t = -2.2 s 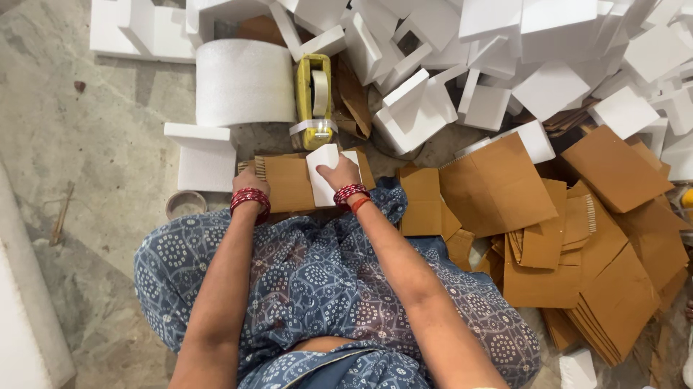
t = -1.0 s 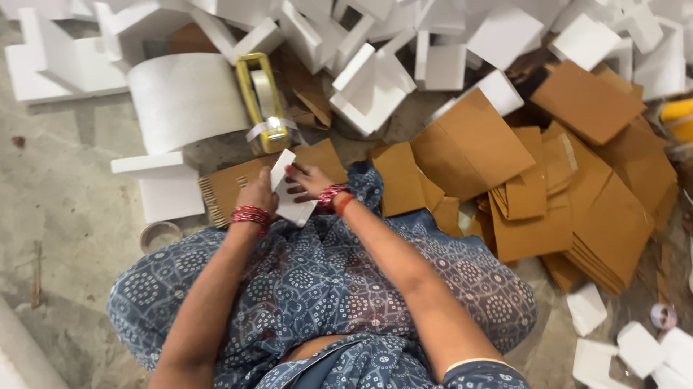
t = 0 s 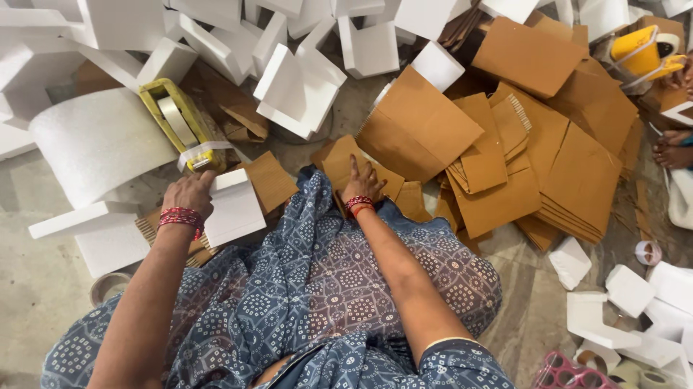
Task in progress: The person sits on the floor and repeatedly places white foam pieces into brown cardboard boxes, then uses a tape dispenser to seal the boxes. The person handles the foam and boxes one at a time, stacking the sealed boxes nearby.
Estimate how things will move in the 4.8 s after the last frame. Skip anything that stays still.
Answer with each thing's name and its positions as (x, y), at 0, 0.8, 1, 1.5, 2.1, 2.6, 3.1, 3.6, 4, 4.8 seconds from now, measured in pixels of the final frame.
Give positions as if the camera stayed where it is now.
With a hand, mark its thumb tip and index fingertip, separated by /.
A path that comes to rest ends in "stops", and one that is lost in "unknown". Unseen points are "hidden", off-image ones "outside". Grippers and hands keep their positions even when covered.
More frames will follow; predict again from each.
white L-shaped foam piece: (233, 206) (234, 212) (231, 216) (229, 194) (238, 194) (232, 191) (230, 194) (228, 191) (225, 193) (221, 192)
small folded brown cardboard sheet: (352, 168) (353, 163) (303, 190) (254, 222) (251, 223) (243, 219) (247, 217) (242, 217) stops
left hand: (203, 195)/(213, 178) (207, 199)/(214, 189) (209, 202)/(213, 193) (230, 202)/(219, 187) (220, 197)/(215, 195) (210, 196)/(211, 195) (208, 198)/(209, 193) (214, 206)/(211, 193) (213, 205)/(211, 193) (208, 207)/(210, 187)
right hand: (345, 191)/(354, 156) (353, 166)/(358, 164) (331, 189)/(320, 170) (265, 224)/(257, 207) (242, 206)/(256, 191) (281, 277)/(277, 270) (254, 220)/(257, 207) (266, 185)/(263, 181) (232, 198)/(218, 181) (222, 164)/(232, 166)

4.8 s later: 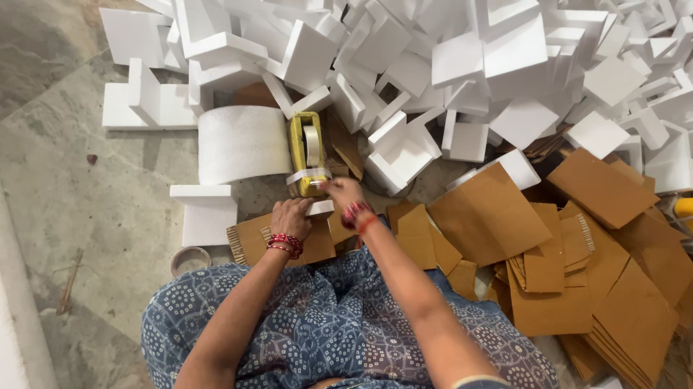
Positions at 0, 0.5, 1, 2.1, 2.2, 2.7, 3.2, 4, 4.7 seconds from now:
small folded brown cardboard sheet: (315, 239) (313, 240) (317, 239) (316, 242) (319, 241) (317, 237) (319, 240) (324, 233) (330, 239)
left hand: (305, 216)/(313, 201) (305, 216)/(313, 205) (307, 220)/(314, 206) (307, 217)/(313, 209) (306, 216)/(311, 209) (306, 210)/(311, 203) (303, 215)/(304, 199) (320, 219)/(320, 200) (321, 220)/(318, 207)
right hand: (322, 187)/(326, 191) (324, 234)/(328, 233) (332, 217)/(334, 209) (319, 204)/(323, 201) (324, 203)/(328, 197) (323, 214)/(325, 198) (327, 184)/(333, 168) (320, 236)/(320, 239) (331, 204)/(333, 207)

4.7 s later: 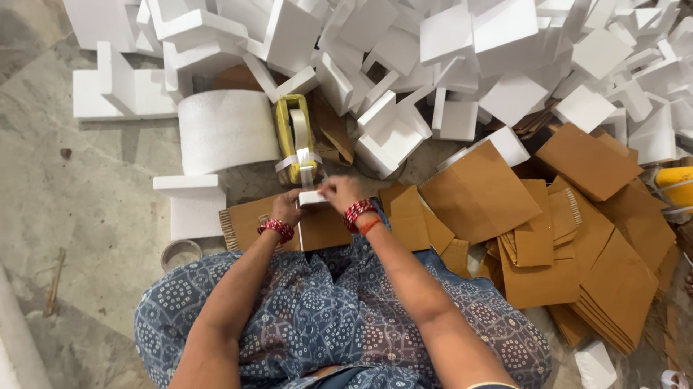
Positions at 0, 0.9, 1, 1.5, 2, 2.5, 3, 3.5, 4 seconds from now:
white L-shaped foam piece: (314, 198) (317, 203) (315, 203) (319, 200) (309, 203) (330, 179) (311, 184) (307, 195) (307, 198)
small folded brown cardboard sheet: (324, 227) (328, 232) (326, 232) (330, 228) (321, 236) (328, 211) (315, 219) (303, 226) (298, 230)
left hand: (314, 208)/(310, 195) (319, 213)/(314, 198) (319, 212)/(314, 195) (316, 202)/(305, 186) (307, 206)/(302, 196) (315, 201)/(303, 181) (293, 201)/(300, 181) (285, 203)/(299, 187) (286, 206)/(299, 190)
right hand: (323, 191)/(325, 195) (307, 184)/(314, 188) (306, 188)/(315, 188) (309, 191)/(322, 189) (311, 200)/(308, 189) (346, 195)/(356, 178) (333, 232)/(341, 235) (301, 155)/(306, 162) (325, 222)/(326, 223)

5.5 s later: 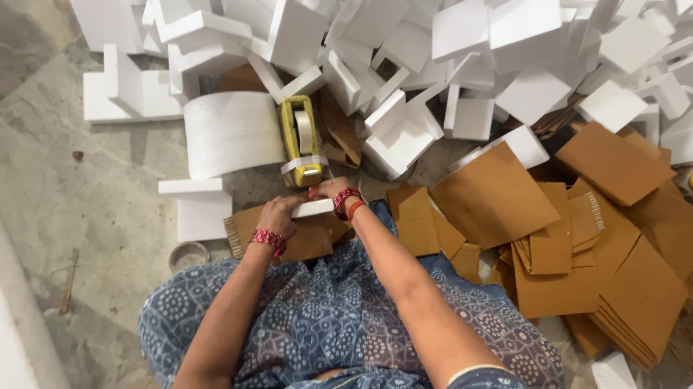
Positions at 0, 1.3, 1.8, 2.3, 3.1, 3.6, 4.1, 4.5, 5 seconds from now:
white L-shaped foam piece: (313, 209) (328, 197) (331, 193) (330, 201) (331, 214) (325, 214) (328, 212) (321, 221) (325, 201)
small folded brown cardboard sheet: (310, 237) (321, 229) (320, 233) (319, 237) (331, 244) (332, 245) (335, 242) (334, 256) (316, 228)
left hand: (288, 218)/(302, 201) (312, 208)/(314, 185) (314, 208)/(315, 188) (309, 214)/(316, 192) (321, 220)/(321, 210) (323, 226)/(324, 211) (324, 223)/(322, 203) (315, 225)/(318, 210) (305, 206)/(301, 194)
right hand: (307, 186)/(311, 191) (330, 153)/(331, 152) (321, 207)/(320, 210) (315, 222)/(313, 223) (307, 174)/(311, 182) (312, 182)/(317, 185) (333, 199)/(341, 197) (314, 241)/(314, 210) (349, 240)/(343, 201)

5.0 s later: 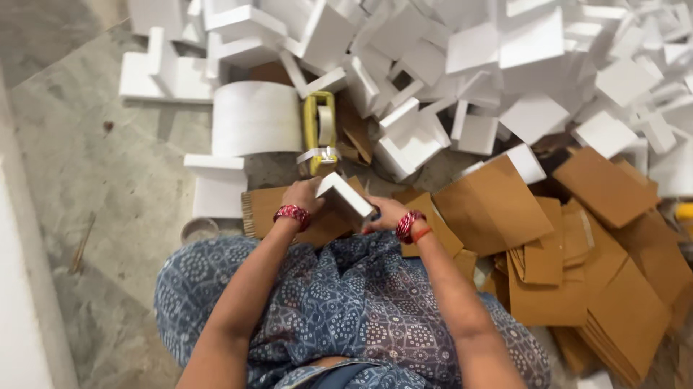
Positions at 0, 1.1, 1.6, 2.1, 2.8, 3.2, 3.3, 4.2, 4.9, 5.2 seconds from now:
white L-shaped foam piece: (342, 192) (343, 190) (351, 196) (338, 200) (348, 216) (354, 237) (357, 245) (351, 206) (333, 144) (362, 183)
small folded brown cardboard sheet: (331, 217) (327, 216) (345, 211) (330, 231) (333, 229) (347, 251) (349, 255) (343, 227) (333, 179) (356, 213)
left hand: (322, 196)/(319, 185) (326, 198)/(325, 179) (336, 203)/(332, 184) (330, 211)/(329, 193) (327, 218)/(325, 200) (347, 228)/(347, 220) (351, 230)/(354, 225) (334, 216)/(324, 199) (312, 187)/(304, 181) (335, 200)/(330, 191)
right hand: (363, 230)/(359, 194) (342, 218)/(343, 212) (327, 208)/(332, 200) (331, 211)/(330, 210) (327, 177)/(331, 181) (346, 208)/(350, 202) (353, 213)/(363, 198) (400, 197)/(406, 182) (382, 218)/(373, 199) (384, 214)/(396, 171)

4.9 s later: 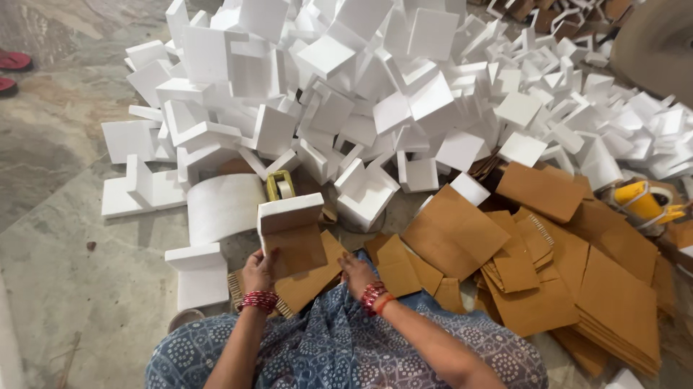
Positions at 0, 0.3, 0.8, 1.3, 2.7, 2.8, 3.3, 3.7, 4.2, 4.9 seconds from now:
white L-shaped foam piece: (290, 212) (317, 238) (396, 117) hidden hidden hidden hidden hidden hidden hidden
small folded brown cardboard sheet: (295, 242) (316, 266) (426, 139) hidden hidden hidden hidden hidden hidden hidden
white L-shaped foam piece: (365, 196) (365, 196) (365, 196) (365, 196) (362, 246) (362, 248) (335, 242) (319, 247) (301, 249) (293, 252)
brown cardboard strip with ribbed edge: (311, 281) (311, 281) (311, 281) (311, 267) (314, 256) (312, 252) (289, 250) (280, 252) (263, 254) (261, 256)
left hand: (276, 252)/(270, 250) (297, 260)/(293, 253) (273, 259)/(274, 260) (282, 286)/(280, 278) (287, 279)/(282, 266) (283, 263)/(280, 253) (260, 252)/(253, 248) (262, 273)/(244, 254) (237, 262)/(230, 249) (242, 267)/(239, 265)
right hand: (345, 270)/(334, 253) (338, 260)/(339, 219) (478, 194)/(480, 184) (425, 210)/(419, 194) (352, 256)/(363, 243) (356, 252)/(371, 241) (335, 246)/(347, 236) (313, 252)/(323, 239) (293, 264)/(307, 248) (280, 272)/(300, 251)

